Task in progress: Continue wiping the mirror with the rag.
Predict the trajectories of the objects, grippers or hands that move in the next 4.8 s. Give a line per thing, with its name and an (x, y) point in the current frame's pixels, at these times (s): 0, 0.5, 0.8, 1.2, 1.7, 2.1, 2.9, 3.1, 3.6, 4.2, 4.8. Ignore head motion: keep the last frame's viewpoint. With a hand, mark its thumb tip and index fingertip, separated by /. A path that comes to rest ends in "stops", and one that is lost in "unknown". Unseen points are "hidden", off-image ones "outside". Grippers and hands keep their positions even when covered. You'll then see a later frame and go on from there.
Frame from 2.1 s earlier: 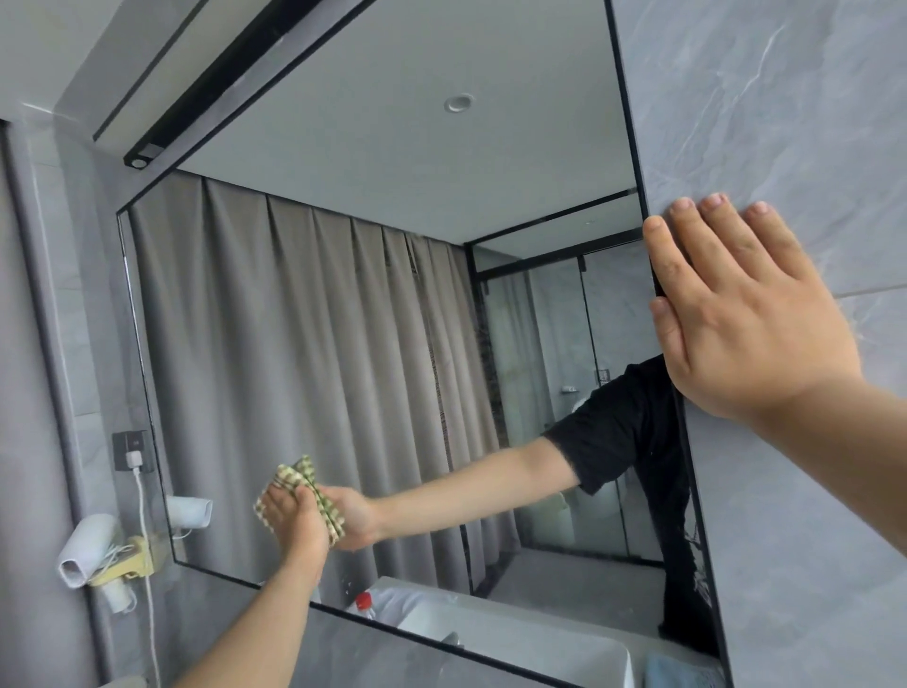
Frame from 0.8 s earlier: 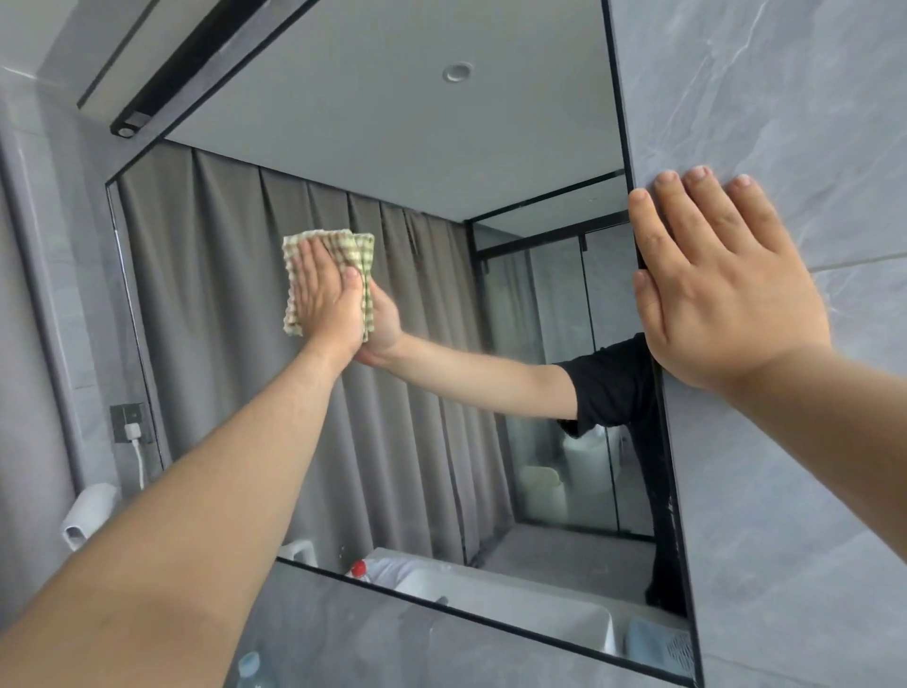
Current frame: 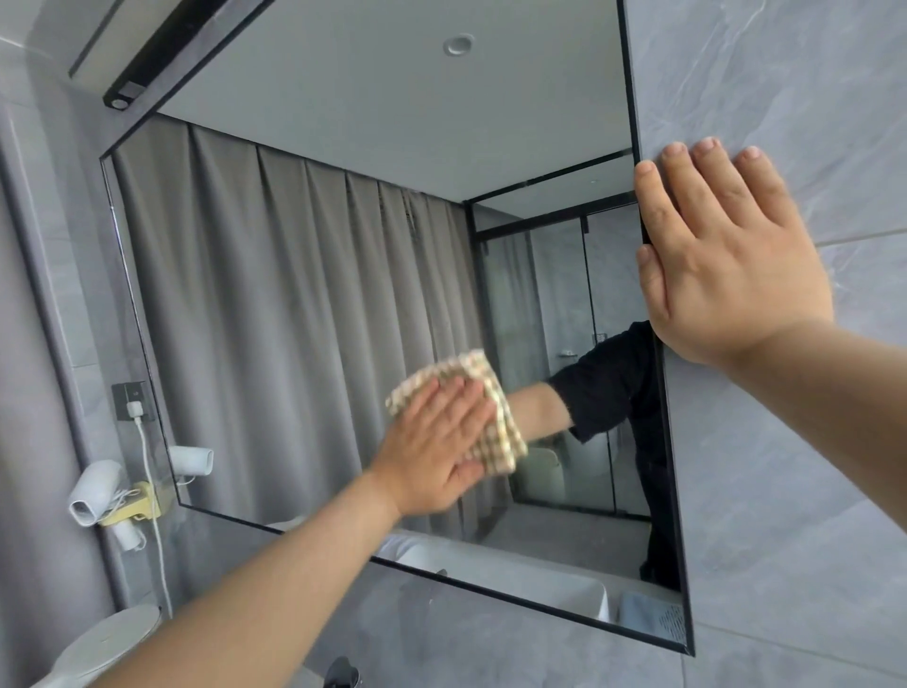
green and beige checkered rag: (458, 414) (441, 241) (482, 413) (519, 549) (357, 504) (350, 480) (619, 560) (563, 399) (538, 348) (595, 330) (559, 194)
left hand: (486, 453)/(485, 385) (472, 277)/(453, 212) (517, 451)/(498, 379) (554, 584)/(515, 516) (357, 488)/(326, 490) (346, 461)/(312, 472) (653, 605)/(657, 533) (603, 437)/(584, 363) (579, 390)/(555, 317) (644, 376)/(603, 274) (614, 227)/(567, 139)
right hand: (648, 239)/(659, 157) (647, 242)/(660, 156) (648, 239)/(661, 156) (659, 324)/(669, 248) (660, 330)/(673, 251) (661, 330)/(671, 251) (659, 329)/(669, 251) (658, 330)/(667, 252) (660, 329)/(669, 253) (683, 335)/(681, 228) (690, 327)/(689, 223)

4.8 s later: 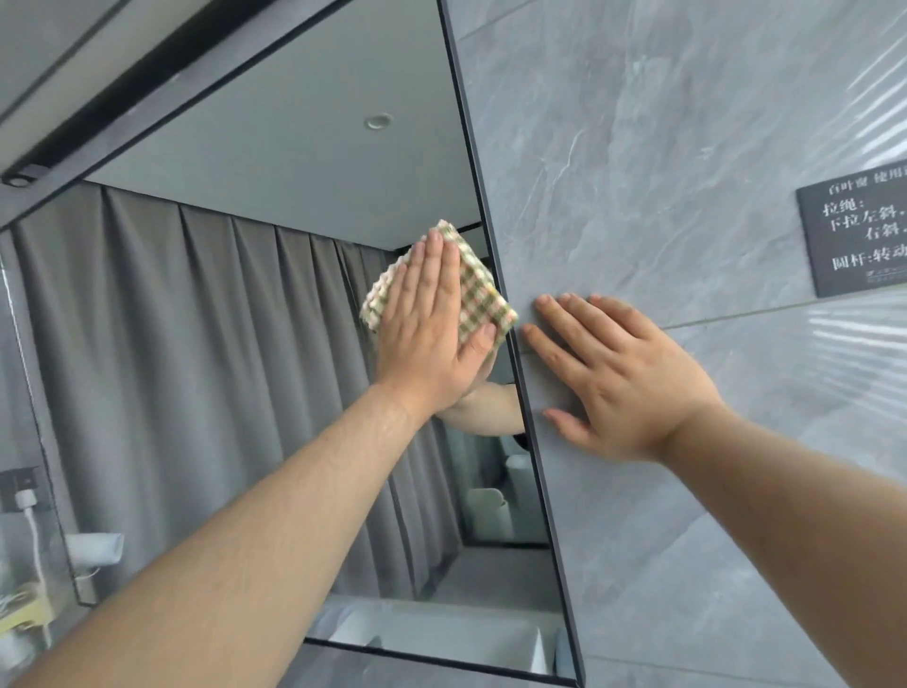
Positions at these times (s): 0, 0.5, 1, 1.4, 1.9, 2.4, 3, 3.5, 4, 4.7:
green and beige checkered rag: (439, 291) (434, 290) (394, 68) (386, 50) (423, 307) (438, 407) (369, 85) (360, 96) (391, 277) (425, 466)
left hand: (485, 317)/(443, 247) (478, 316)/(434, 247) (436, 63)/(386, 6) (429, 51)/outside (459, 335)/(431, 267) (474, 438)/(443, 361) (402, 76)/(346, 23) (398, 97)/(349, 35) (427, 303)/(391, 236) (463, 490)/(424, 424)

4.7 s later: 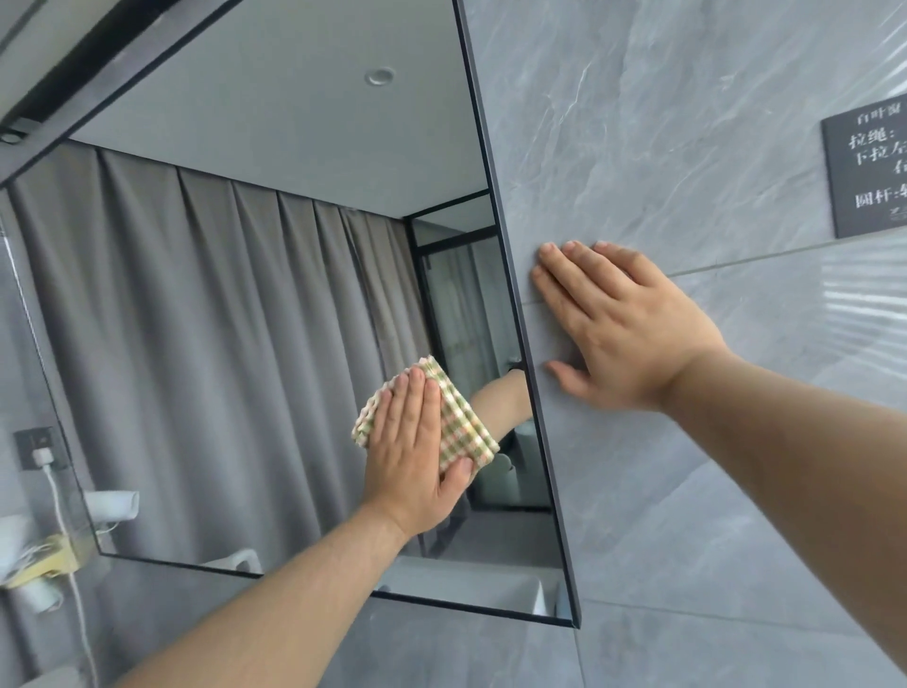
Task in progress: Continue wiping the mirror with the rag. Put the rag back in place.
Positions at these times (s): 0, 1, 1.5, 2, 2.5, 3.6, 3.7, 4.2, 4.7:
green and beige checkered rag: (427, 420) (475, 599) outside hidden hidden hidden hidden hidden hidden
left hand: (464, 443)/(425, 379) (499, 628)/(492, 565) outside unknown
right hand: (553, 346)/(554, 256) (553, 350)/(551, 258) outside unknown

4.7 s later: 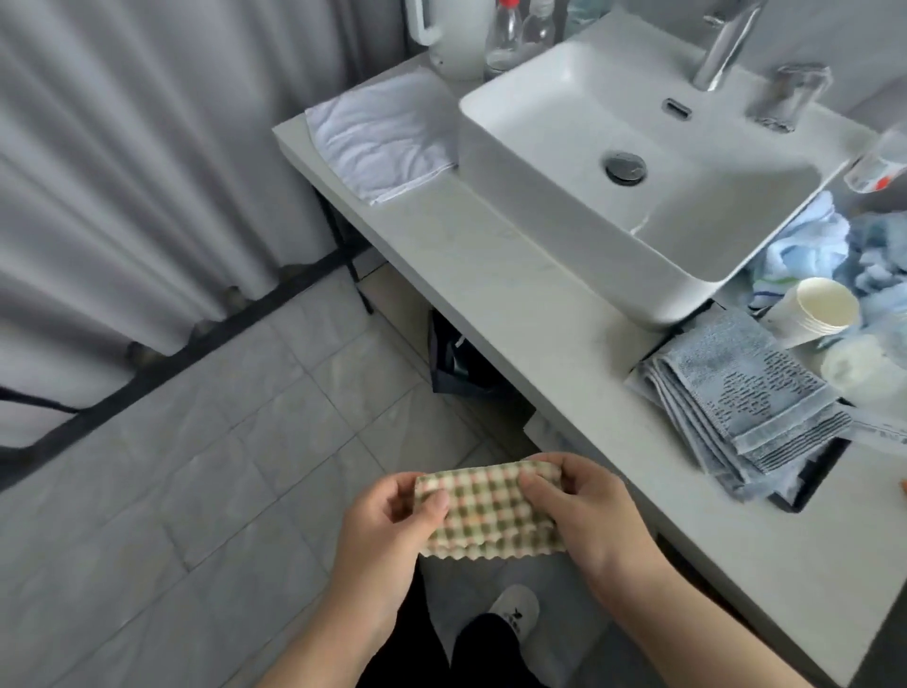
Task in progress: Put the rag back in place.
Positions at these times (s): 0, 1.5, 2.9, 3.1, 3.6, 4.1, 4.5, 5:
green and beige checkered rag: (489, 511) (0, 217) (55, 66) (71, 61) (155, 15) (251, 47) (331, 92) (377, 112)
left hand: (443, 499)/(441, 488) outside (23, 56)/(19, 47) (42, 44)/(38, 36) outside (250, 25)/(256, 25) (325, 71)/(330, 68) (355, 105)/(384, 102)
right hand: (520, 473)/(517, 469) (31, 199)/(25, 189) (83, 64)/(85, 56) (100, 65)/(102, 58) (175, 23)/(180, 20) (262, 56)/(272, 55) (339, 110)/(355, 111) (371, 124)/(393, 120)

